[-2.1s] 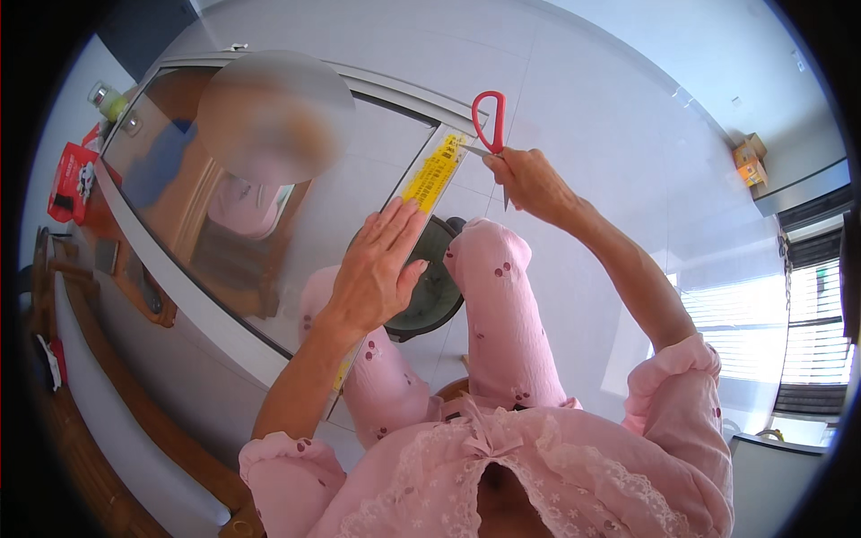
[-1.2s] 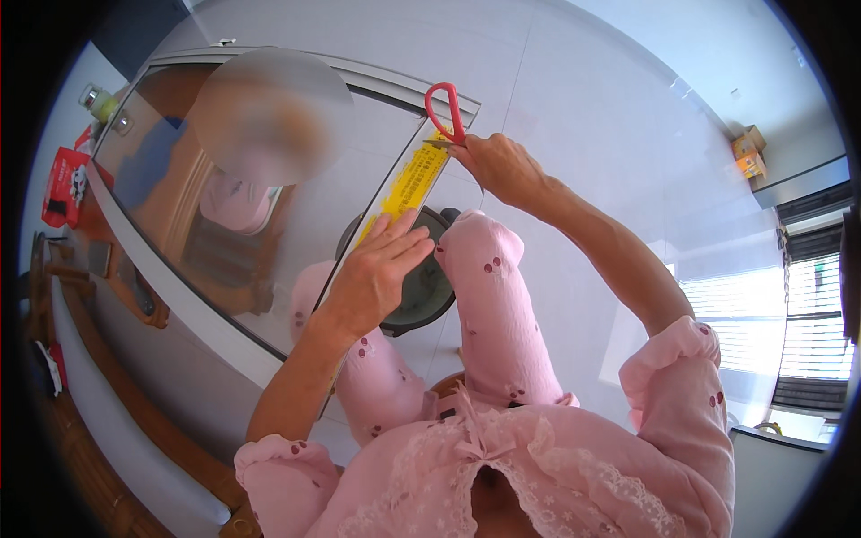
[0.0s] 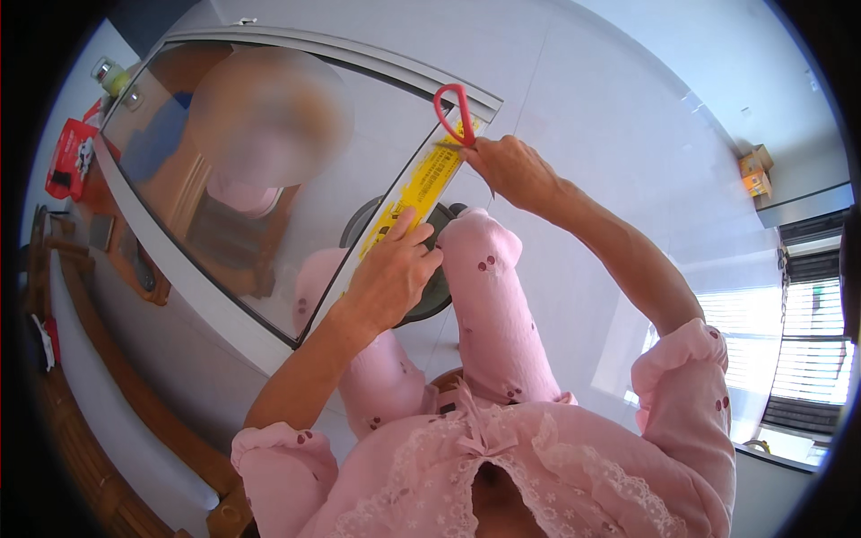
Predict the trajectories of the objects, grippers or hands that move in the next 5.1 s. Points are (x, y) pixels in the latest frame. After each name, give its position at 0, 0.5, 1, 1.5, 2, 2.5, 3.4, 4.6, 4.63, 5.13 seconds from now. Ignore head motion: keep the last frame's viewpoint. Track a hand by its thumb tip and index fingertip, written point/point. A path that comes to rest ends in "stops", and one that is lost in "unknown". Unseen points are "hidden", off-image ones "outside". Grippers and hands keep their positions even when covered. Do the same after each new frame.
red-handled scissors: (471, 147) (463, 163) (456, 174) (471, 157) (473, 155) (471, 154) (459, 170) (448, 184) stops
right hand: (457, 166)/(472, 166) (469, 180)/(466, 172) (457, 184)/(464, 179) (470, 174)/(477, 173) (464, 165)/(487, 176) (461, 167)/(485, 177) (456, 182)/(478, 186) (445, 201)/(469, 201) (447, 196)/(471, 198) (447, 192)/(473, 194)

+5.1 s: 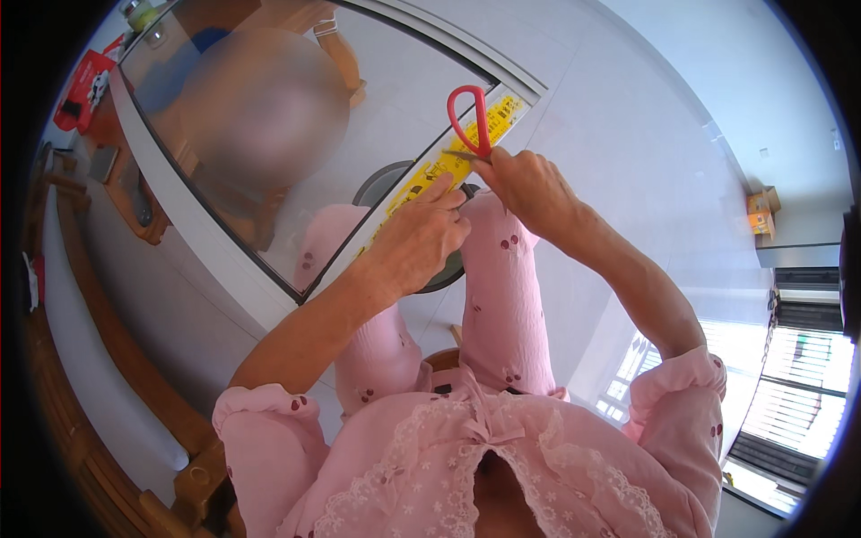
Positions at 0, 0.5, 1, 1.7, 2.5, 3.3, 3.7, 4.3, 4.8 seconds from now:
red-handled scissors: (484, 156) (477, 168) (479, 165) (469, 176) (470, 175) (551, 118) (541, 120) (533, 119) (513, 141)
left hand: (452, 231)/(450, 231) (452, 232)/(452, 230) (448, 258)/(457, 249) (448, 260)/(451, 257) stops
right hand: (479, 165)/(503, 173) (472, 177)/(497, 186) (467, 185)/(487, 180) (471, 200)/(473, 187) (461, 197)/(475, 192) (547, 124)/(557, 147) (525, 130)/(542, 143) (516, 141)/(520, 137) (512, 152)/(513, 144)

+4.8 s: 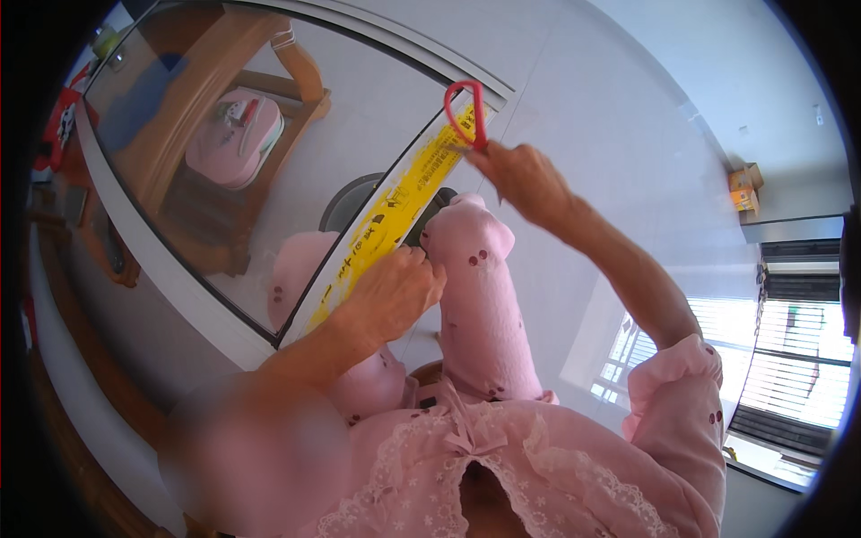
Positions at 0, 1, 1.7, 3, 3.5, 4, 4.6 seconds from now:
red-handled scissors: (482, 148) (506, 132) (514, 138) (501, 152) (515, 132) (475, 162) (455, 109)
right hand: (482, 161)/(483, 151) (489, 151)/(507, 158) (493, 156)/(512, 166) (488, 167)/(510, 172) (496, 153)/(514, 155) (483, 180)/(488, 174) (457, 135)/(458, 132)

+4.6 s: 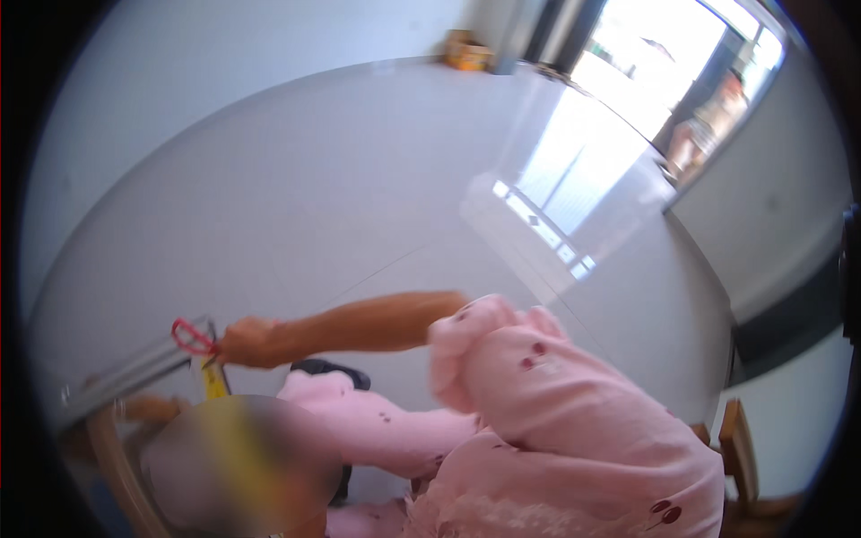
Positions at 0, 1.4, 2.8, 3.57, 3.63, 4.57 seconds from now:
red-handled scissors: (215, 350) (225, 397) (220, 402) (223, 385) (225, 385) (559, 155)
left hand: (321, 472)/(311, 457) (314, 468)/(304, 453) (312, 466)/(302, 451) (308, 455)/(299, 442) (307, 454)/(300, 441) (318, 455)/(311, 445)
right hand: (234, 362)/(235, 355) (235, 411)/(237, 400) (229, 412)/(228, 404) (232, 404)/(226, 390) (231, 403)/(227, 390) (569, 144)/(560, 153)

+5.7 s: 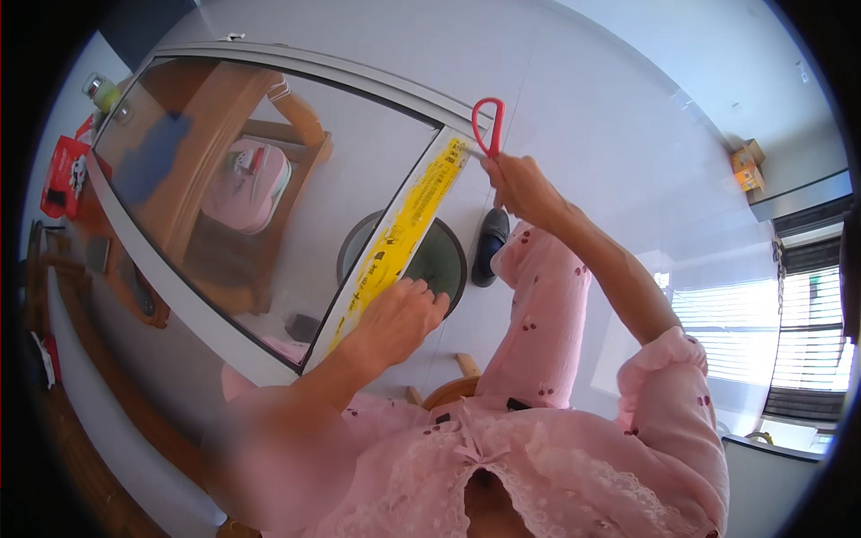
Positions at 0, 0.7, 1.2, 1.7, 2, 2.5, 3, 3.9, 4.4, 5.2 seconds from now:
red-handled scissors: (492, 157) (476, 162) (484, 150) (495, 149) (484, 164) (456, 202) (444, 194) (480, 157) (455, 212) (458, 204)
left hand: (422, 313)/(429, 307) (422, 313)/(431, 304) (423, 313)/(433, 303) (420, 312)/(433, 301) (421, 313)/(433, 299) (423, 311)/(429, 304) (421, 311)/(435, 295) (384, 169)/(399, 156) (360, 233)/(383, 212) (405, 324)/(407, 317)
right hand: (485, 162)/(494, 186) (473, 193)/(474, 187) (482, 190)/(483, 185) (484, 179)/(491, 178) (478, 175)/(489, 181) (463, 216)/(464, 207) (443, 212)/(457, 211) (473, 157)/(481, 189) (448, 219)/(463, 243) (449, 206)/(448, 236)

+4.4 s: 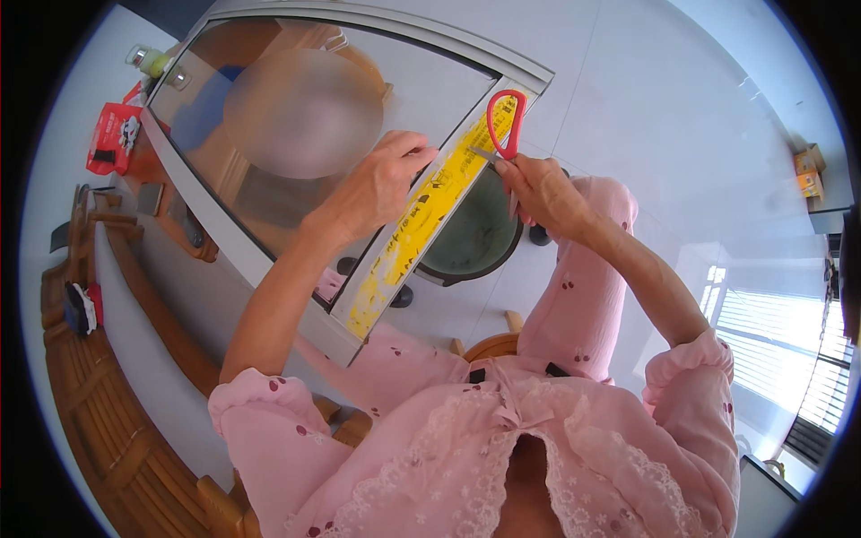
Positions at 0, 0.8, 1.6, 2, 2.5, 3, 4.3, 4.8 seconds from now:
red-handled scissors: (509, 157) (512, 150) (511, 137) (509, 139) (508, 139) (509, 139) (500, 137) (499, 136)
left hand: (412, 170)/(435, 151) (448, 262)/(450, 255) (445, 229)/(441, 225) (449, 234)/(443, 221) (450, 234)/(446, 220) (455, 237)/(448, 218) (451, 238)/(444, 225) (454, 243)/(443, 227)
right hand: (500, 163)/(516, 190) (503, 150)/(501, 181) (507, 139)/(502, 167) (502, 143)/(498, 167) (505, 139)/(500, 167) (505, 139)/(497, 164) (498, 140)/(493, 160) (496, 140)/(492, 160)

